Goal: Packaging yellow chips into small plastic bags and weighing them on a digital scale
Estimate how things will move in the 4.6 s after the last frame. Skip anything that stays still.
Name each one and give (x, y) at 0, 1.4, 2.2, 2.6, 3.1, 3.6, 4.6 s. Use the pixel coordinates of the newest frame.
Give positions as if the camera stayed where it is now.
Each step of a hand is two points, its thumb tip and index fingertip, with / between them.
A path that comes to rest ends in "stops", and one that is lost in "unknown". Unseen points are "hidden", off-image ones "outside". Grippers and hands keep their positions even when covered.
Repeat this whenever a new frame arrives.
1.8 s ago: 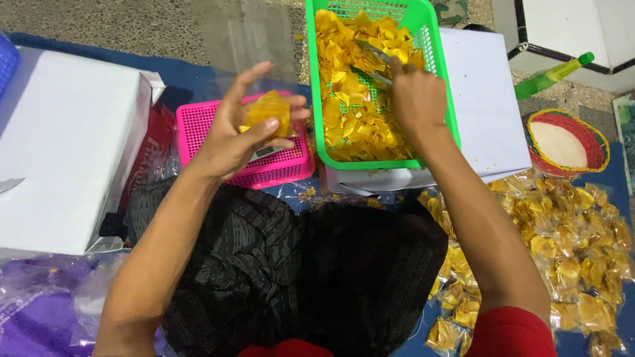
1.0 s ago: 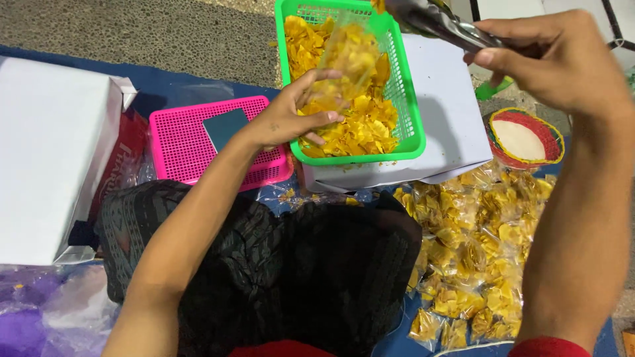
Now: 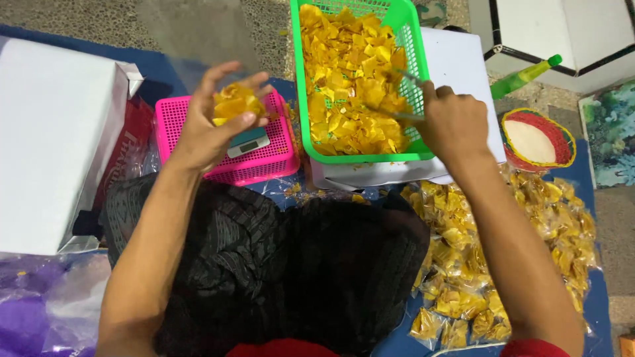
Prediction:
small clear plastic bag of chips: (224, 74) (375, 69) (382, 67) (329, 39) (265, 49) (269, 60) (380, 60)
metal tongs: (409, 99) (503, 23) (480, 35) (459, 65) (354, 89) (359, 68) (487, 27)
left hand: (252, 117)/(240, 67) (376, 110)/(377, 66) (383, 113)/(385, 51) (342, 67)/(332, 14) (281, 82)/(264, 17) (279, 75)/(272, 33) (377, 106)/(377, 60)
right hand: (397, 121)/(431, 87) (520, 55)/(515, 24) (500, 66)/(501, 30) (464, 99)/(471, 60) (353, 108)/(374, 77) (364, 86)/(376, 71) (517, 57)/(506, 31)

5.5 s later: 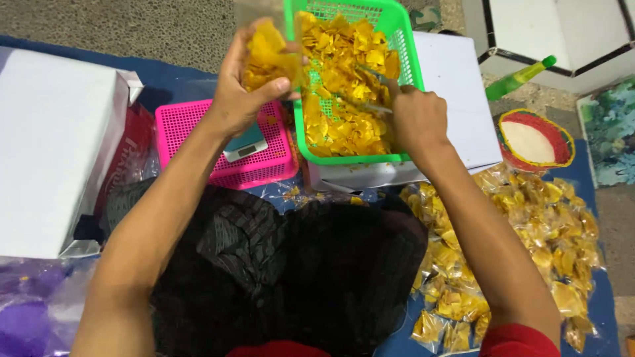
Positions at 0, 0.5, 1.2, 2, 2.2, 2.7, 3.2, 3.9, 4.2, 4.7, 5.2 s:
small clear plastic bag of chips: (270, 50) (247, 47) (290, 61) (329, 62) (356, 57) (366, 69) (255, 46) (232, 63) (274, 66) (359, 59) (366, 68)
metal tongs: (375, 94) (374, 77) (364, 75) (411, 49) (467, 14) (474, 53) (412, 99) (344, 59) (360, 69) (484, 18) (468, 57)
left hand: (288, 82)/(266, 24) (278, 78)/(256, 26) (299, 98)/(276, 42) (335, 113)/(332, 74) (358, 106)/(352, 68) (367, 113)/(368, 78) (284, 79)/(262, 36) (264, 104)/(241, 52) (297, 110)/(286, 58) (352, 107)/(357, 63) (361, 114)/(364, 65)
right hand: (391, 113)/(393, 85) (376, 95)/(385, 77) (385, 91)/(382, 80) (424, 80)/(428, 61) (485, 55)/(480, 28) (492, 83)/(496, 43) (404, 114)/(418, 82) (362, 73)/(355, 49) (372, 90)/(376, 68) (501, 52)/(499, 24) (493, 88)/(483, 59)

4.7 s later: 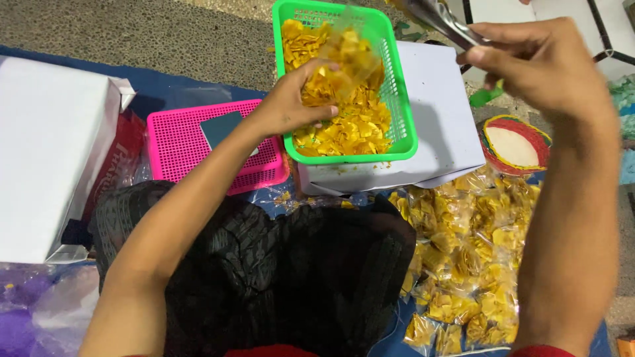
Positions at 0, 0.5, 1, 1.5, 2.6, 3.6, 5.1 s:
small clear plastic bag of chips: (339, 65) (345, 74) (279, 46) (208, 54) (254, 61) (242, 78) (301, 127)
metal tongs: (451, 27) (437, 62) (426, 75) (350, 70) (373, 92) (340, 99) (405, 114)
left hand: (335, 111)/(337, 69) (342, 117)/(344, 71) (296, 77)/(278, 26) (238, 81)/(211, 37) (281, 93)/(261, 47) (268, 110)/(250, 61) (302, 160)/(302, 111)
right hand: (468, 58)/(465, 32) (461, 90)/(451, 64) (434, 102)/(450, 83) (364, 79)/(364, 61) (380, 107)/(380, 91) (344, 114)/(361, 100) (430, 133)/(419, 89)

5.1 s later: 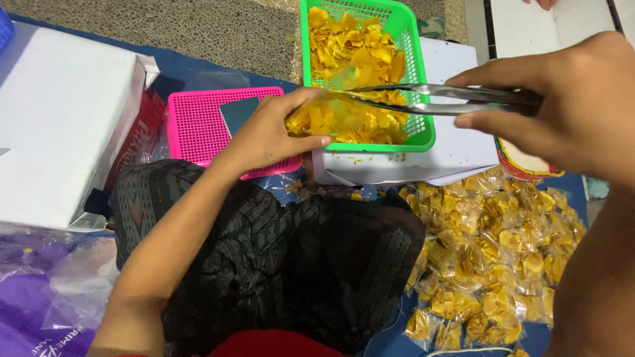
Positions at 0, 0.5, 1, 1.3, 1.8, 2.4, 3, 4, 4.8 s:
small clear plastic bag of chips: (329, 109) (319, 131) (318, 142) (320, 147) (320, 148) (317, 167) (311, 167) (308, 177) (238, 117)
metal tongs: (437, 99) (390, 127) (364, 143) (372, 142) (360, 147) (352, 165) (369, 167) (341, 176) (366, 116)
left hand: (329, 141)/(331, 93) (319, 158)/(323, 111) (315, 168)/(332, 124) (314, 176)/(324, 129) (308, 176)/(324, 130) (304, 175)/(313, 153) (307, 184)/(319, 146) (307, 208)/(318, 161) (234, 106)/(236, 101)
right hand: (460, 118)/(452, 76) (415, 150)/(404, 103) (391, 155)/(405, 146) (386, 164)/(388, 122) (390, 152)/(375, 133) (420, 178)/(367, 146) (395, 176)/(382, 139) (363, 179)/(384, 190) (360, 131)/(385, 127)

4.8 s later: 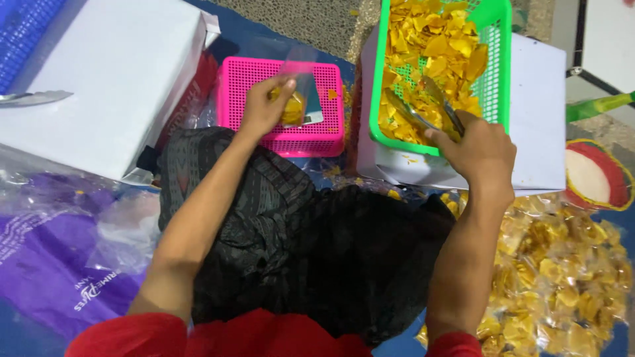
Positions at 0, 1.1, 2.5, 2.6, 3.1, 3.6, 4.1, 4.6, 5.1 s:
small clear plastic bag of chips: (293, 94) (302, 82) (302, 82) (302, 82) (298, 83) (296, 79) (292, 85) stops
metal tongs: (429, 114) (441, 125) (441, 125) (441, 125) (441, 125) (428, 111) (433, 106) (408, 97) (423, 105)
left hand: (293, 83)/(294, 77) (254, 71)/(252, 66) (264, 71)/(266, 72) (282, 72)/(277, 73) (313, 77)/(287, 78) (303, 87)/(299, 78) (299, 88)/(284, 70) stops
right hand: (426, 132)/(453, 131) (264, 208)/(271, 200) (265, 210)/(272, 203) (265, 209)/(273, 203) (289, 213)/(292, 199) (426, 137)/(450, 108) (456, 129)/(447, 99) (434, 112)/(421, 94) (450, 121)/(437, 103)

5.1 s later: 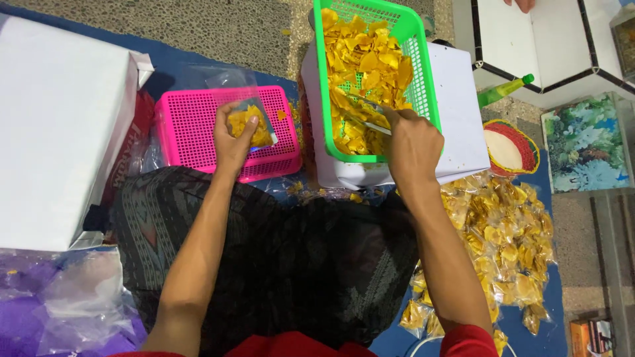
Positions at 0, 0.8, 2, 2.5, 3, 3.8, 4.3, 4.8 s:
small clear plastic bag of chips: (246, 117) (247, 118) (315, 167) (312, 168) (318, 174) (322, 177) (320, 175) (281, 149)
metal tongs: (370, 115) (375, 115) (364, 172) (351, 174) (359, 176) (357, 190) (353, 184) (400, 164)
left hand: (256, 117)/(237, 103) (254, 117)/(236, 102) (313, 184)/(317, 145) (311, 183)/(313, 142) (315, 189)/(320, 146) (321, 180)/(317, 151) (324, 183)/(322, 150) (306, 165)/(279, 109)
right hand: (397, 129)/(384, 115) (404, 130)/(389, 115) (379, 205)/(382, 166) (365, 206)/(365, 166) (383, 204)/(376, 168) (368, 214)/(367, 182) (372, 209)/(366, 178) (409, 195)/(418, 144)

